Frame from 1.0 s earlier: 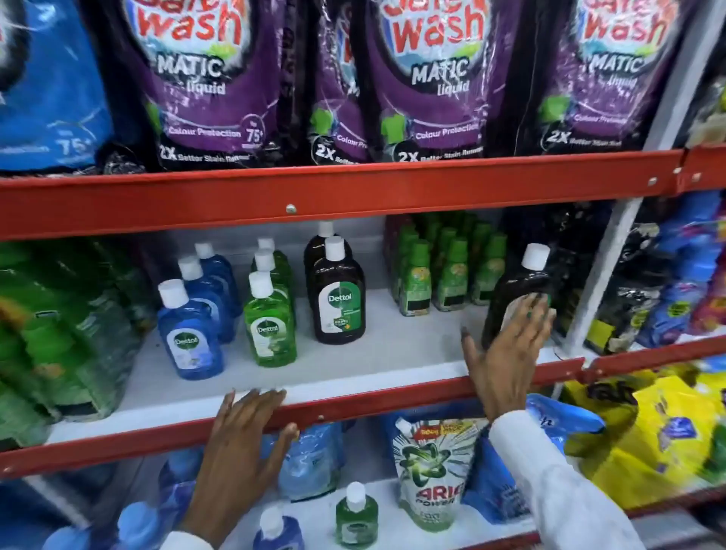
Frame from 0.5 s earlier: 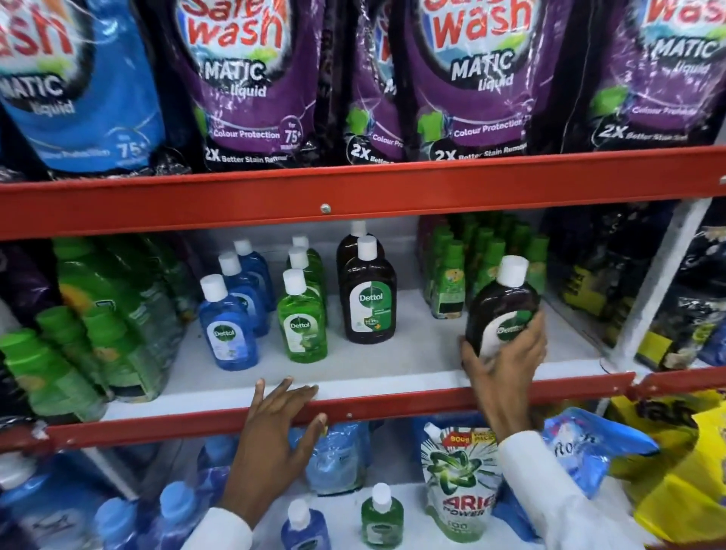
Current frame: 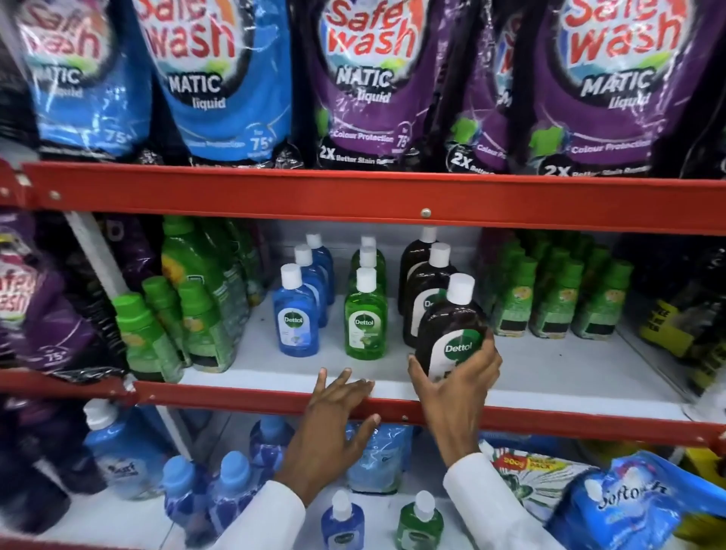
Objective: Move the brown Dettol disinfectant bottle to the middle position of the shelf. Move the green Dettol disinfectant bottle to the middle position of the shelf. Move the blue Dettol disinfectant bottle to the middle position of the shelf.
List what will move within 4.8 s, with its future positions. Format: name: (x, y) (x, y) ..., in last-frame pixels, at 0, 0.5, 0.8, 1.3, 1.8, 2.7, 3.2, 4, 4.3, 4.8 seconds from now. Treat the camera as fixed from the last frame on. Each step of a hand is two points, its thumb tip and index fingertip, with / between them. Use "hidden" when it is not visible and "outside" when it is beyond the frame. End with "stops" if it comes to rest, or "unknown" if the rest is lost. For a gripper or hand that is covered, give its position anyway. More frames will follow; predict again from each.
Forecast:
small green Dettol bottle: (420, 525) (420, 525) (417, 528) (369, 383) (363, 343) (365, 336) stops
small blue Dettol bottle: (343, 525) (343, 525) (343, 525) (343, 525) (343, 525) (341, 526) (319, 465) (275, 337) (285, 336) (292, 338)
left hand: (380, 414)/(376, 379) (328, 415)/(327, 386) (324, 417)/(327, 386) (308, 417)/(315, 388) (305, 426)/(314, 390) (276, 426)/(285, 386) (252, 422)/(262, 380) (250, 396)/(251, 367) (273, 367)/(272, 348) (277, 368)/(275, 349)
right hand: (410, 358)/(485, 332) (437, 473)/(432, 438) (420, 537)/(412, 509) (378, 376)/(377, 329) (356, 325)/(356, 286) (341, 544)/(333, 482) (318, 467)/(320, 434) (270, 317)/(274, 284) (285, 360)/(301, 327) (301, 367)/(309, 352)

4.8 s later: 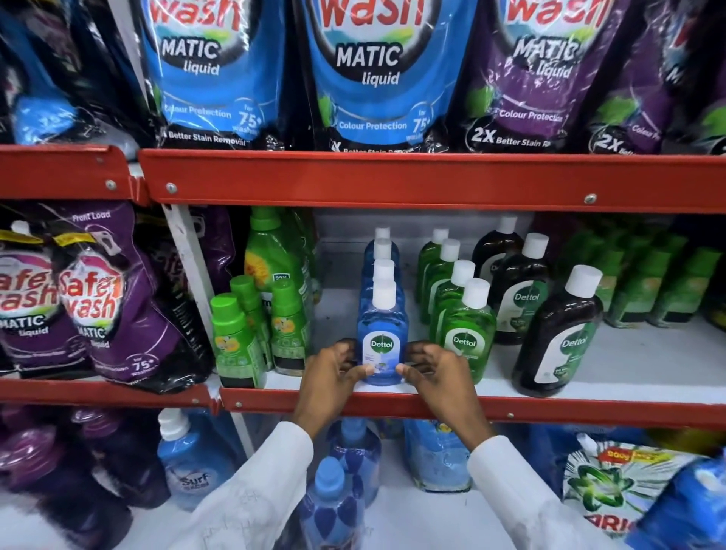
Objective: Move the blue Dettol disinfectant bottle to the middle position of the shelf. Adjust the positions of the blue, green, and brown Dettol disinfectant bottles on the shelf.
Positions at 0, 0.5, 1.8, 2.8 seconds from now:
left hand: (371, 369)/(365, 349) (372, 370)/(352, 341) (463, 364)/(449, 350) (535, 371)/(526, 354)
right hand: (398, 367)/(402, 350) (425, 368)/(428, 356) (486, 365)/(483, 349) (573, 372)/(568, 351)

